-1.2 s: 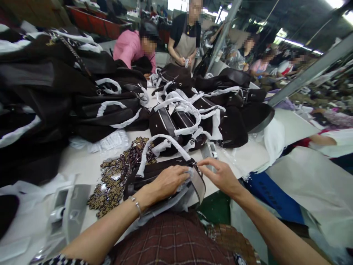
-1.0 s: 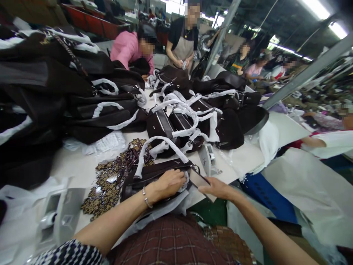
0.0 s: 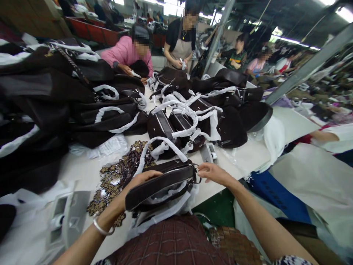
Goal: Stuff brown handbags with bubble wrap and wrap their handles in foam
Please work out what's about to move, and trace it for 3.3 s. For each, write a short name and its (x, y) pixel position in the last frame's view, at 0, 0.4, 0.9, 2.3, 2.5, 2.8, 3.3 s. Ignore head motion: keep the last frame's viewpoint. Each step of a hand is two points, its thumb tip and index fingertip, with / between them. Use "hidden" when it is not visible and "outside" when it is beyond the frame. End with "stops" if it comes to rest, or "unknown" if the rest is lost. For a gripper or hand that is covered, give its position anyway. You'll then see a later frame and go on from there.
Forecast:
dark brown handbag with foam-wrapped handles: (162, 188) (162, 185) (161, 184) (143, 191) (137, 192) (131, 186) (106, 201)
left hand: (154, 176)/(159, 174) (182, 176)/(187, 176) (189, 172)/(195, 166) (116, 235)/(119, 230) (92, 238)/(109, 227) (55, 205)/(99, 181) (78, 157)/(91, 146)
right hand: (197, 172)/(198, 169) (198, 171)/(197, 166) (198, 161)/(192, 156) unknown

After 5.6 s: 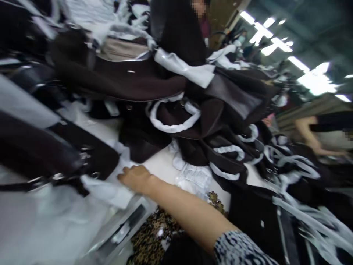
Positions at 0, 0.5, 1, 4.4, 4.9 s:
right hand: (125, 179)/(122, 181) (137, 171)/(140, 170) unknown

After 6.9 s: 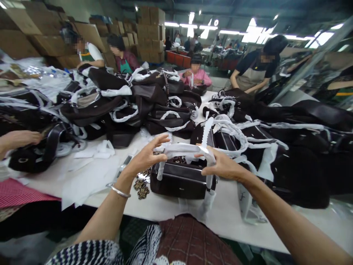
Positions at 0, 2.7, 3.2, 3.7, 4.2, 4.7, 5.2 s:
dark brown handbag with foam-wrapped handles: (181, 179) (199, 172) (199, 172) (199, 172) (199, 172) (199, 172) (209, 186)
small white foam piece: hidden hidden hidden hidden (182, 178) (177, 174) (169, 170)
left hand: (171, 156)/(172, 135) (133, 139)/(133, 139) unknown

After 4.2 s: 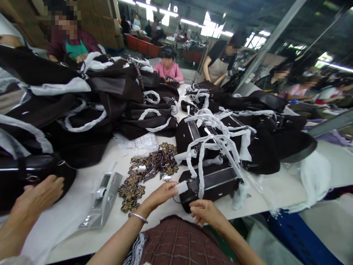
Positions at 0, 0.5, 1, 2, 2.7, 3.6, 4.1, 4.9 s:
small white foam piece: (181, 187) (176, 185) (165, 181) (169, 187) (170, 184) (164, 186) (166, 192) (180, 194)
left hand: (180, 189)/(180, 191) (177, 190)/(176, 193) (169, 188)/(166, 188) (177, 187)/(178, 189) (175, 185)/(176, 193) (166, 188)/(165, 194) (166, 193)/(167, 200) (179, 197)/(178, 201)
right hand: (190, 207)/(191, 208) (190, 199)/(186, 196) (200, 198)/(197, 196) (190, 194)/(191, 195) (183, 194)/(176, 190) (179, 190)/(177, 188) (179, 190)/(177, 188) (186, 198)/(182, 188)

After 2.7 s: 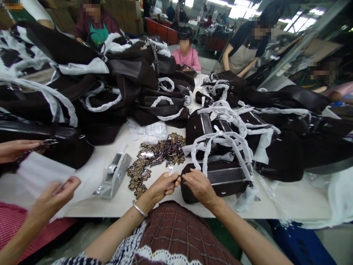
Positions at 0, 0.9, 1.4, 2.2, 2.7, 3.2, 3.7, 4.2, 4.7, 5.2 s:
dark brown handbag with foam-wrapped handles: (215, 182) (215, 177) (214, 177) (223, 180) (232, 184) (229, 187) (230, 194) (244, 202) (248, 213) (251, 217)
small white foam piece: (175, 171) (169, 173) (171, 178) (183, 183) (185, 182) (187, 181) (186, 178) (186, 178) (184, 184) (185, 186)
left hand: (180, 172)/(180, 181) (171, 175)/(169, 180) (170, 180)/(170, 186) (182, 185)/(181, 188) (188, 186)/(187, 181) (185, 183)/(185, 183) (186, 178)/(184, 180) (189, 182)/(187, 183) (187, 187)/(189, 183) (188, 186)/(185, 183)
right hand: (186, 183)/(181, 178) (184, 178)/(182, 176) (183, 179)/(181, 177) (189, 187)/(187, 177) (189, 184)/(188, 180) (188, 183)/(187, 179) (187, 183)/(188, 178) (190, 181)/(189, 180) (190, 181)/(189, 183) (191, 185)/(188, 186)

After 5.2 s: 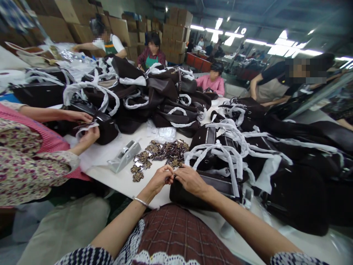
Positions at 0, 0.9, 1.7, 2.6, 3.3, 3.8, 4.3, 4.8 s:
dark brown handbag with foam-wrapped handles: (204, 192) (200, 191) (197, 187) (206, 189) (205, 183) stops
left hand: (173, 174)/(172, 172) (173, 176)/(172, 177) (172, 177)/(169, 177) (176, 175)/(172, 180) (172, 173)/(171, 177) (173, 172)/(169, 177) (173, 178)/(171, 181) (176, 175)/(172, 179)
right hand: (177, 175)/(174, 176) (173, 178)/(174, 175) (256, 220)/(250, 221) (245, 250)/(245, 262) (176, 175)/(174, 180) (173, 175)/(173, 179) (173, 175)/(173, 181) (177, 172)/(177, 178)

